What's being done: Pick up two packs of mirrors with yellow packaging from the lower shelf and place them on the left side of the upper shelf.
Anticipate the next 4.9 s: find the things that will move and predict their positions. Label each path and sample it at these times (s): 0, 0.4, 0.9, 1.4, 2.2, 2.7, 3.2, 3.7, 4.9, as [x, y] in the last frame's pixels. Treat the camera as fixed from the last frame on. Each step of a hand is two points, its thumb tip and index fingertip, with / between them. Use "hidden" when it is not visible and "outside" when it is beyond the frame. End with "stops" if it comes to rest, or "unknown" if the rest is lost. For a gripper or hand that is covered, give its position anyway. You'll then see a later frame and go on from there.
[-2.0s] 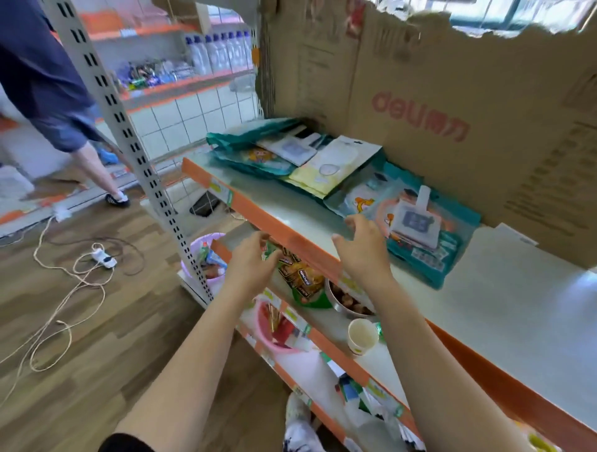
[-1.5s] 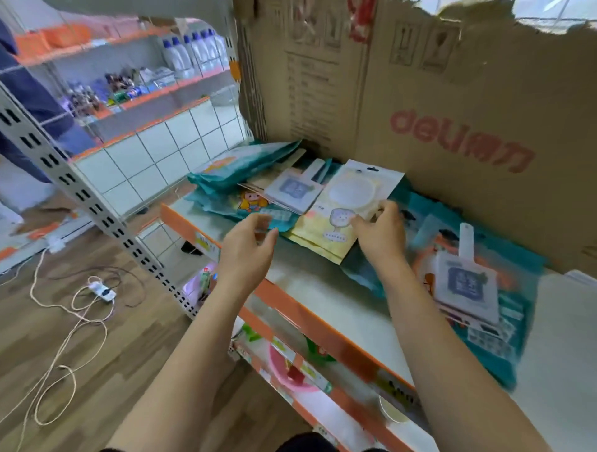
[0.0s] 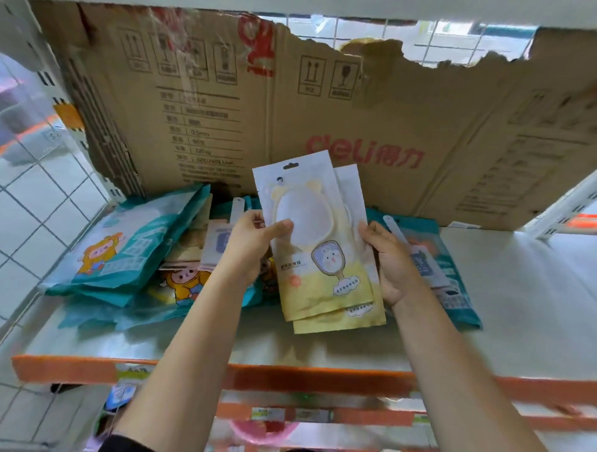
yellow mirror pack with yellow-rimmed mirror: [311, 235] [365, 259] outside outside outside outside outside outside hidden
yellow mirror pack with pale-rimmed mirror: [356, 252] [431, 296] outside outside outside outside outside outside outside
left hand: [291, 220]/[280, 217] [352, 234]/[351, 229] outside/[594, 306] outside outside outside outside outside outside
right hand: [354, 225]/[353, 231] [423, 269]/[416, 253] outside outside outside outside outside outside outside

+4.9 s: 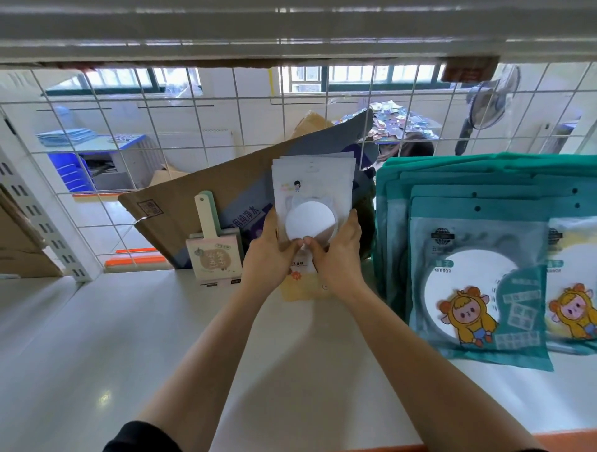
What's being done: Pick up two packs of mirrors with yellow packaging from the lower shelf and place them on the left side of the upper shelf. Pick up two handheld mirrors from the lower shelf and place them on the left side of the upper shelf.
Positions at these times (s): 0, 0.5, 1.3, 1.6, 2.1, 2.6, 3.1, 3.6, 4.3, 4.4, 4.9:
left hand: [305, 234]/[274, 201] [309, 247]/[270, 219] [210, 337]/[182, 299] outside outside outside outside outside outside outside outside
right hand: [303, 237]/[351, 207] [305, 254]/[356, 224] [265, 342]/[294, 304] [117, 415]/[162, 356] outside outside outside outside outside outside outside

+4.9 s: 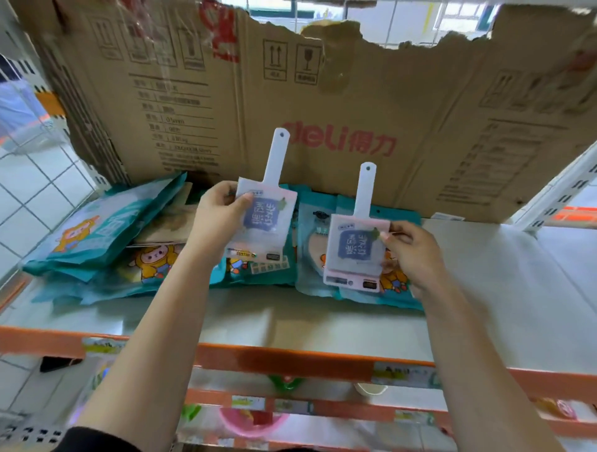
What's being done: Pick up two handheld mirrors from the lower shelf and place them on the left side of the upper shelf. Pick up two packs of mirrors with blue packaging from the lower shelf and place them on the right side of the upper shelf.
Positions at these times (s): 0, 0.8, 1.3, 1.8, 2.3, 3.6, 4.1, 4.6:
white square handheld mirror: [261, 216] [589, 341] outside outside outside outside hidden hidden
white square handheld mirror: [356, 247] outside outside outside outside outside outside outside
left hand: [251, 189]/[251, 185] [569, 298]/[586, 293] outside outside outside outside outside outside/[564, 288]
right hand: [383, 229]/[380, 226] outside outside outside outside outside outside outside

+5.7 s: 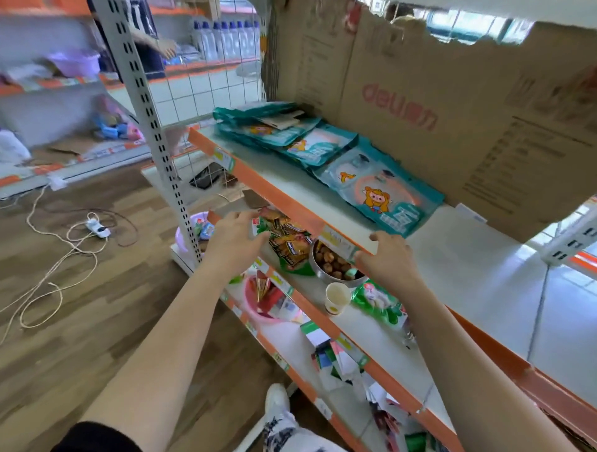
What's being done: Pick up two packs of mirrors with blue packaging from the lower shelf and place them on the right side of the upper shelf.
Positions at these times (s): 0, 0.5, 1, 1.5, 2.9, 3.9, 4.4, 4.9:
teal mirror pack with orange crown mirror: [384, 193] [384, 193] [384, 193] [385, 204] [423, 195] outside outside hidden
teal mirror pack with blue crown mirror: [345, 170] [345, 170] [345, 170] [346, 171] [369, 147] outside outside outside
left hand: [268, 229]/[257, 210] [298, 145]/[295, 138] [350, 145]/[349, 129] [360, 166]/[354, 148] [375, 138]/[378, 138] outside outside outside
right hand: [359, 251]/[371, 234] [370, 193]/[380, 192] [388, 200]/[421, 197] [386, 204]/[419, 209] [447, 210]/[446, 213] outside unknown

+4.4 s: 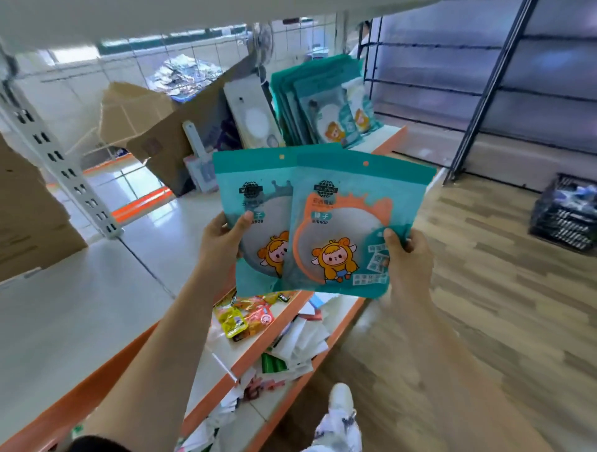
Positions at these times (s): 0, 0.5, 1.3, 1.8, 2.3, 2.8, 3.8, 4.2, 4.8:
teal mirror pack with orange crown mirror: [350, 224] [396, 156] [382, 107] [365, 93] [366, 102] [369, 98] [364, 96] [366, 95] [370, 96]
teal mirror pack with blue crown mirror: [263, 222] [331, 155] [339, 113] [336, 107] [338, 114] [335, 115] [326, 115] [330, 114] [337, 112]
left hand: [250, 212]/[249, 211] [322, 147]/[318, 148] [330, 108]/[329, 111] [324, 105]/[321, 108] [330, 123]/[306, 108] [336, 135]/[320, 127] [333, 146]/[314, 132] [341, 152]/[322, 134] [349, 177]/[326, 172]
right hand: [388, 228]/[388, 235] [423, 165]/[426, 165] [403, 112]/[403, 109] [376, 94]/[376, 91] [374, 102]/[374, 100] [367, 122]/[371, 92] [359, 127]/[361, 101] [364, 139]/[363, 118] [360, 149]/[348, 143]

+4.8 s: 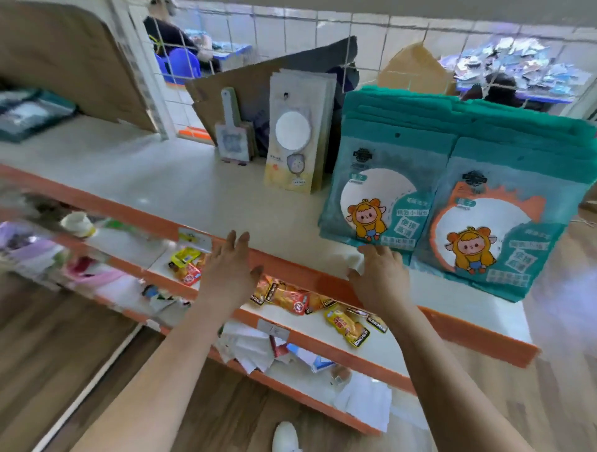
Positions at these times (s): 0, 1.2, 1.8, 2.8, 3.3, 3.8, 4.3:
left hand: [261, 262]/[244, 227] outside outside outside outside outside outside
right hand: [348, 262]/[360, 242] [40, 214]/[60, 201] outside outside outside outside outside

